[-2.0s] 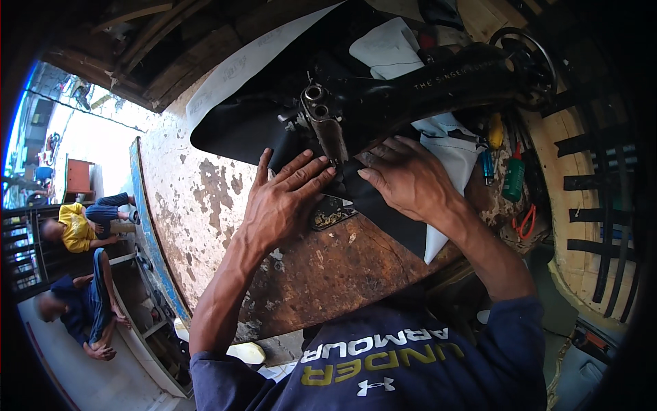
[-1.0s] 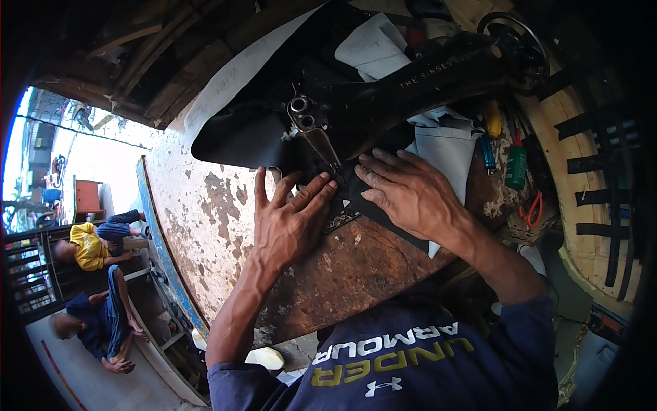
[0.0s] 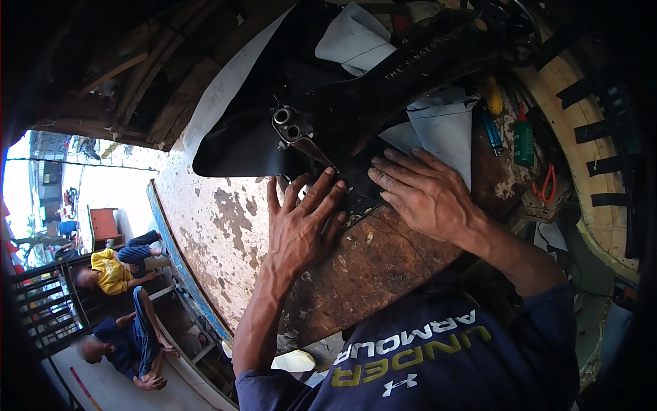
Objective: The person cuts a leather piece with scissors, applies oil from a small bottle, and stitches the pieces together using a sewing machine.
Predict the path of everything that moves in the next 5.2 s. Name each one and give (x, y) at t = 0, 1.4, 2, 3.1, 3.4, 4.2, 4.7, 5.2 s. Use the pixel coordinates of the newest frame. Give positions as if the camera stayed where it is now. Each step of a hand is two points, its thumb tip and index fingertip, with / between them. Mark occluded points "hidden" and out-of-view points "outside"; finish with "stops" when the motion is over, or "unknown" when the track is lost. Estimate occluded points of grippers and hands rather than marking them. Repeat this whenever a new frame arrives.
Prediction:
black leather seat cover with white backing: (298, 108) (249, 113) (240, 232) (242, 263) (238, 280) (233, 286) (231, 290) (241, 309)
orange-handled scissors: (545, 183) (545, 183) (545, 183) (540, 180) (537, 171) (319, 283) (360, 256) (463, 201)
left hand: (337, 216)/(340, 184) (213, 167)/(206, 147) (287, 264)/(279, 247) (261, 234)/(258, 218) (280, 153)/(305, 151) (254, 244)/(237, 221) (254, 242)/(237, 219) (362, 294)/(353, 260)
right hand: (387, 195)/(376, 173) (356, 98)/(331, 103) (431, 109)/(416, 108) (546, 175)/(553, 167) (538, 172)/(549, 157) (323, 290)/(316, 278) (358, 265)/(361, 226) (351, 262)/(327, 219)

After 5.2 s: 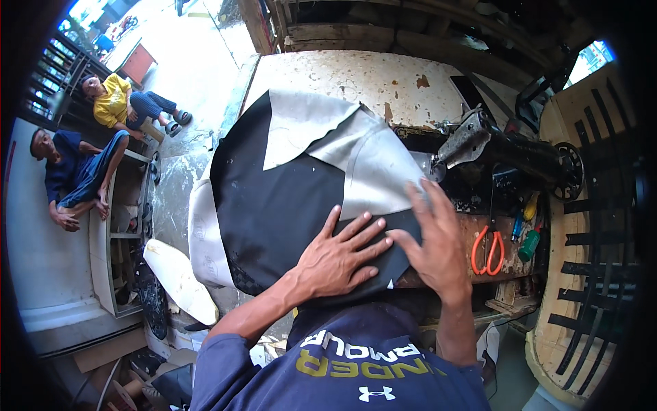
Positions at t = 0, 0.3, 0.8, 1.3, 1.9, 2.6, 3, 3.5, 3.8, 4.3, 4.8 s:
black leather seat cover with white backing: (303, 195) (321, 208) (500, 336) (443, 312) (437, 294) (390, 249) (399, 225) (404, 221) stops
left hand: (374, 269)/(388, 237) (318, 214)/(326, 179) (479, 206)/(463, 196) (448, 209)/(474, 191) (461, 241)/(462, 216) (416, 190)/(433, 166) (405, 218)/(423, 195) (415, 200)/(428, 176) (410, 203)/(426, 179) (412, 206)/(428, 182) unknown
right hand: (402, 232)/(416, 189) (396, 227)/(399, 209) (495, 277)/(532, 242) (452, 260)/(453, 237) (460, 258)/(453, 231) (435, 216)/(442, 216) (449, 202)/(451, 212) (457, 193)/(461, 204) (455, 166)/(457, 153) (499, 171)/(495, 170) (570, 141)/(568, 148)

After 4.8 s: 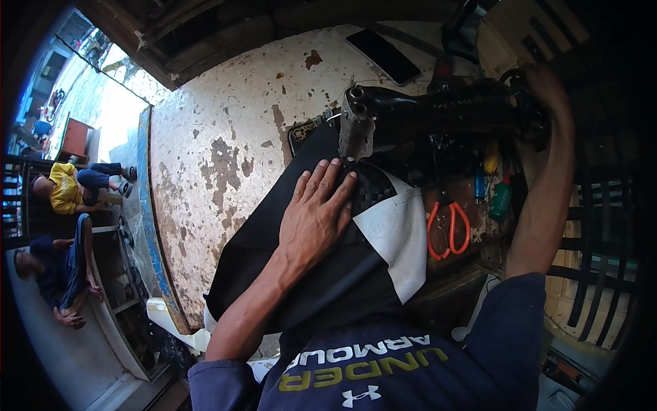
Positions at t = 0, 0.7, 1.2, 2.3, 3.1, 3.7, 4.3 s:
black leather seat cover with white backing: (317, 244) (320, 247) (324, 242) (331, 243) (332, 242) (331, 243) (330, 229)
right hand: (519, 62)/(520, 70) (540, 72)/(529, 79) (547, 82)/(536, 86) (364, 226)/(358, 195) (369, 214)/(360, 188) (369, 204)/(361, 181) (366, 187)/(363, 175)

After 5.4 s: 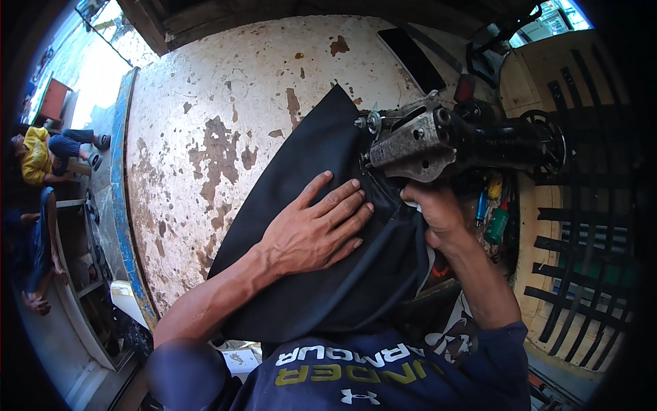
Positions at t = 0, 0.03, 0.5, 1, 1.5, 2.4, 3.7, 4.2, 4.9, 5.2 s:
black leather seat cover with white backing: (323, 231) (323, 231) (326, 228) (326, 234) (346, 248) (329, 245) (329, 245) (340, 245) (346, 239) (347, 233)
green oil bottle with red nozzle: (497, 225) (497, 225) (497, 225) (497, 225) (497, 225) (392, 198) (502, 222) stops
left hand: (355, 239)/(371, 207) (356, 239)/(372, 207) (354, 238)/(373, 202) (344, 237)/(366, 207) (323, 239)/(350, 212) (334, 237)/(360, 210) (327, 234)/(351, 207) (326, 238)/(353, 210) (325, 231)/(352, 203) (328, 223)/(353, 196)
right hand: (400, 192)/(398, 169) (397, 193)/(395, 170) (399, 212)/(392, 193) (383, 196)/(388, 188) (399, 197)/(421, 180) (385, 211)/(396, 178) (414, 243)/(420, 217) (368, 245)/(372, 213) (378, 229)/(378, 204) (379, 218)/(378, 194)

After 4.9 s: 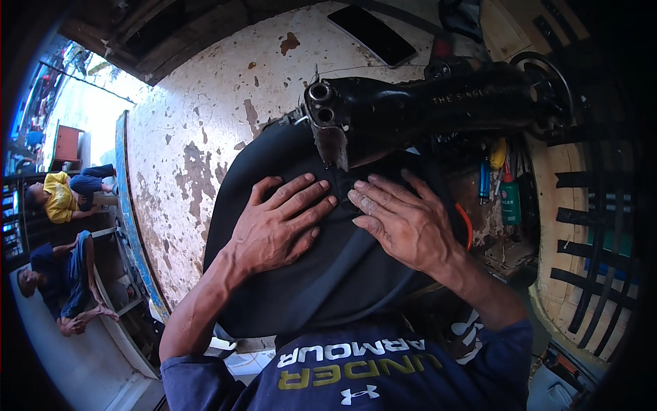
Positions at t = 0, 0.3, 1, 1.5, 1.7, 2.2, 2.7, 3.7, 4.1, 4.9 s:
black leather seat cover with white backing: (328, 236) (328, 231) (324, 222) (321, 223) (317, 223) (317, 235) (320, 240) (325, 233) (324, 237) (317, 232)
left hand: (310, 230)/(333, 199) (312, 222)/(331, 191) (307, 208)/(326, 177) (311, 203)/(324, 171) (321, 215)/(330, 181) (328, 213)/(333, 180) (343, 208)/(341, 175) (325, 219)/(341, 189) (320, 220)/(340, 190) (311, 206)/(331, 183)
right hand: (359, 222)/(357, 196) (359, 211)/(356, 185) (357, 198)/(353, 171) (357, 191)/(355, 168) (371, 167)/(374, 146) (351, 165)/(349, 121) (368, 157)/(362, 123) (364, 187)/(353, 147) (362, 189)/(367, 164) (359, 172)/(351, 145)

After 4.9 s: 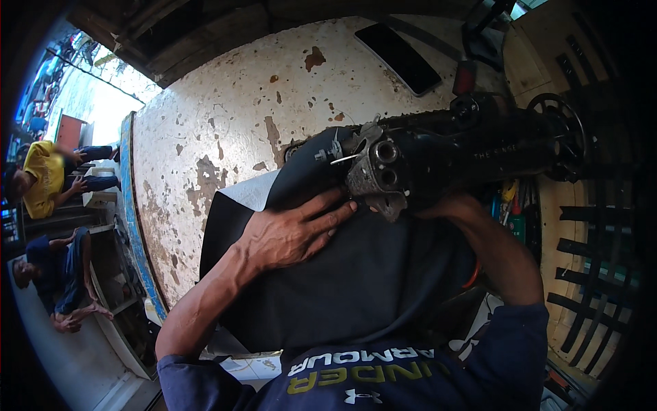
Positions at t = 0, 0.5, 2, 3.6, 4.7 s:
black leather seat cover with white backing: (334, 257) (330, 255) (318, 246) (308, 239) (304, 239)
left hand: (328, 231)/(350, 210) (340, 244)/(349, 207) (350, 250)/(360, 206) (336, 245)/(354, 204) (325, 245)/(354, 215)
right hand: (378, 200)/(371, 172) (375, 198)/(366, 165) (369, 207)/(371, 176) (367, 227)/(365, 178) (363, 216)/(363, 181)

